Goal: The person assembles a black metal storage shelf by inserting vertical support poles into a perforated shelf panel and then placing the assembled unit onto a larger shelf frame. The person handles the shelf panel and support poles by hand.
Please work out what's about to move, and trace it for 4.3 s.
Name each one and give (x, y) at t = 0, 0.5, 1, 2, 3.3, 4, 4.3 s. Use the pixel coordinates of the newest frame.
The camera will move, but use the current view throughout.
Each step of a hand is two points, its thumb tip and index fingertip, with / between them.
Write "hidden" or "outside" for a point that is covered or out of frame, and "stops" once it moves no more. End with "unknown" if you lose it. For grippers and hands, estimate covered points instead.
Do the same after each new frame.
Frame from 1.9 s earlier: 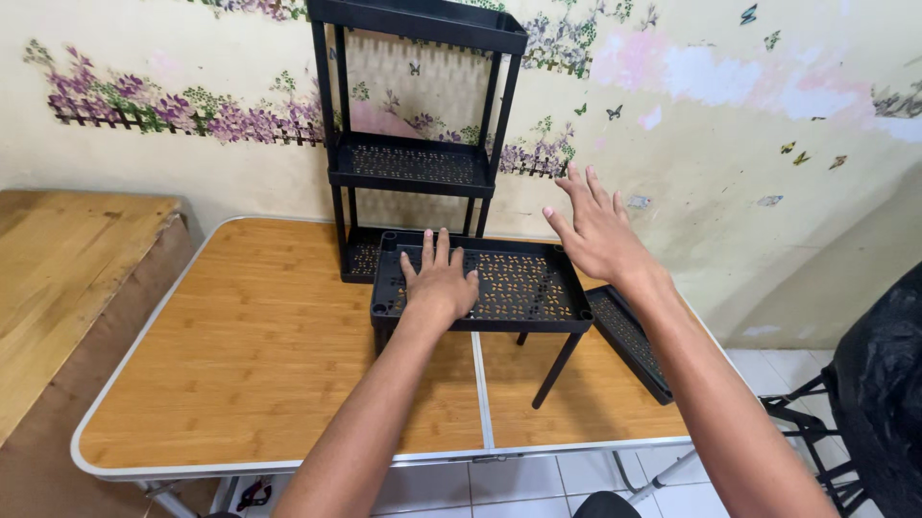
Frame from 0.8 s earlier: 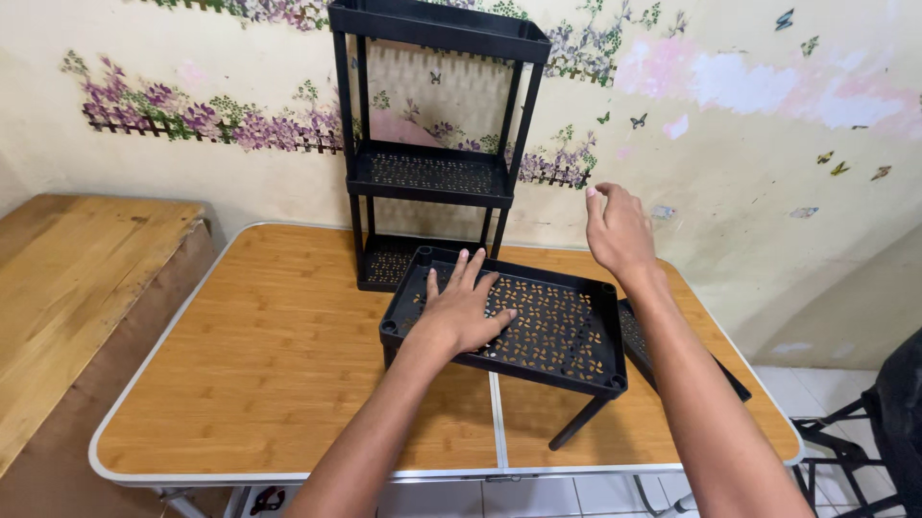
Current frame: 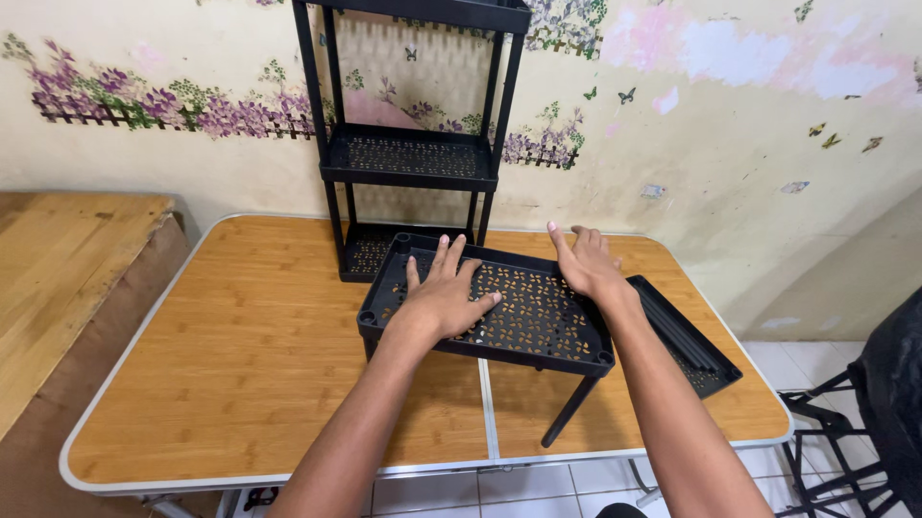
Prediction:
black perforated shelf panel with four poles: (490, 304) (493, 305) (488, 307) (497, 301) (509, 346) (462, 354) (452, 358)
left hand: (500, 298)/(477, 263) (503, 294)/(479, 257) (444, 262)/(434, 252) (429, 285)/(412, 259) (420, 362)/(439, 313) (396, 308)/(401, 321) (382, 328)/(391, 340)
right hand: (555, 227)/(577, 219) (514, 286)/(548, 247) (514, 300)/(544, 248) (576, 264)/(577, 250) (602, 306)/(601, 300) (561, 334)/(550, 344) (571, 291)/(559, 309)

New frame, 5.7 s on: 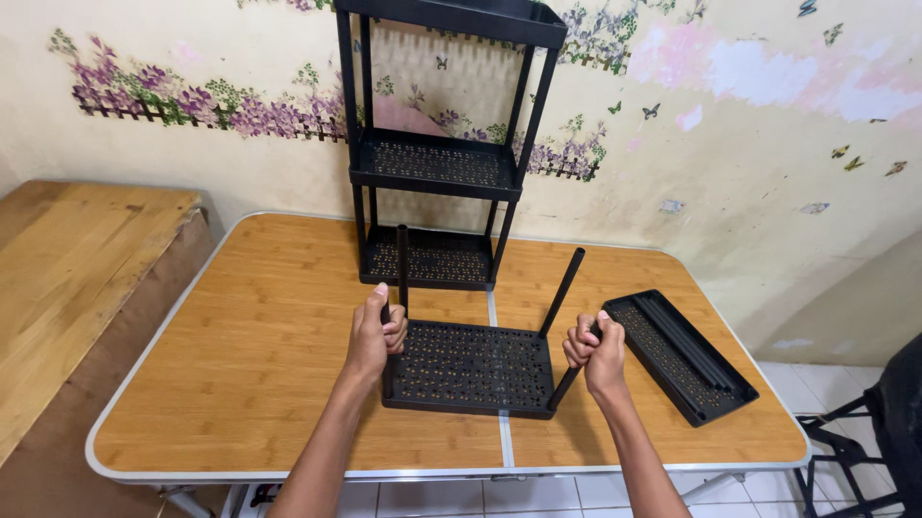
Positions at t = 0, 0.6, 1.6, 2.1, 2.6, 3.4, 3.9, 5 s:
black perforated shelf panel with four poles: (470, 367) (470, 354) (455, 369) (454, 371) (457, 374) (456, 387) (458, 385) (473, 366)
left hand: (378, 284)/(379, 331) (394, 227)/(411, 250) (382, 225)/(390, 258) (381, 227)/(390, 261) (384, 228)/(387, 265) (379, 247)/(365, 242) (371, 293)/(392, 308) (393, 261)/(394, 300)
right hand: (602, 312)/(596, 344) (581, 244)/(566, 249) (572, 249)/(560, 278) (572, 253)/(563, 282) (572, 260)/(572, 289) (579, 280)/(564, 268) (588, 319)/(567, 330) (595, 300)/(593, 335)

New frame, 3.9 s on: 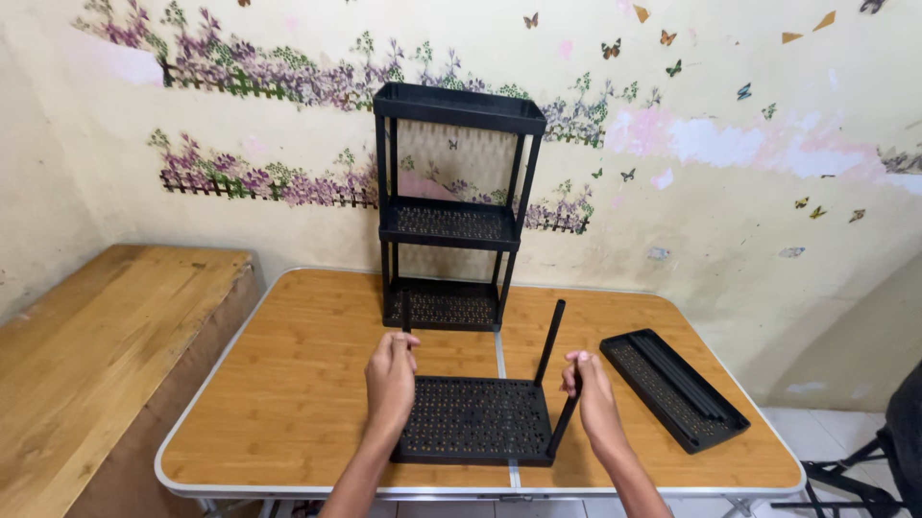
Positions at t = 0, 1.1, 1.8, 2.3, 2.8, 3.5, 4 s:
black perforated shelf panel with four poles: (473, 419) (486, 404) stops
black perforated shelf tray: (673, 388) (673, 388) (673, 388) (673, 388) (672, 380) (667, 406) (665, 411)
bunch of black support poles: (678, 378) (678, 378) (678, 378) (678, 378) (678, 378) (657, 394) (655, 399)
left hand: (399, 332)/(416, 346) (416, 307)/(417, 340) (431, 308)/(424, 304) (631, 444)/(642, 426) (654, 432)/(656, 414) (666, 432)/(658, 424) (664, 427)/(649, 405)
right hand: (584, 354)/(567, 366) (591, 339)/(591, 370) (590, 357)/(578, 379) (635, 417)/(634, 402) (657, 440)/(666, 417) (667, 438)/(687, 418) (661, 438)/(678, 424)

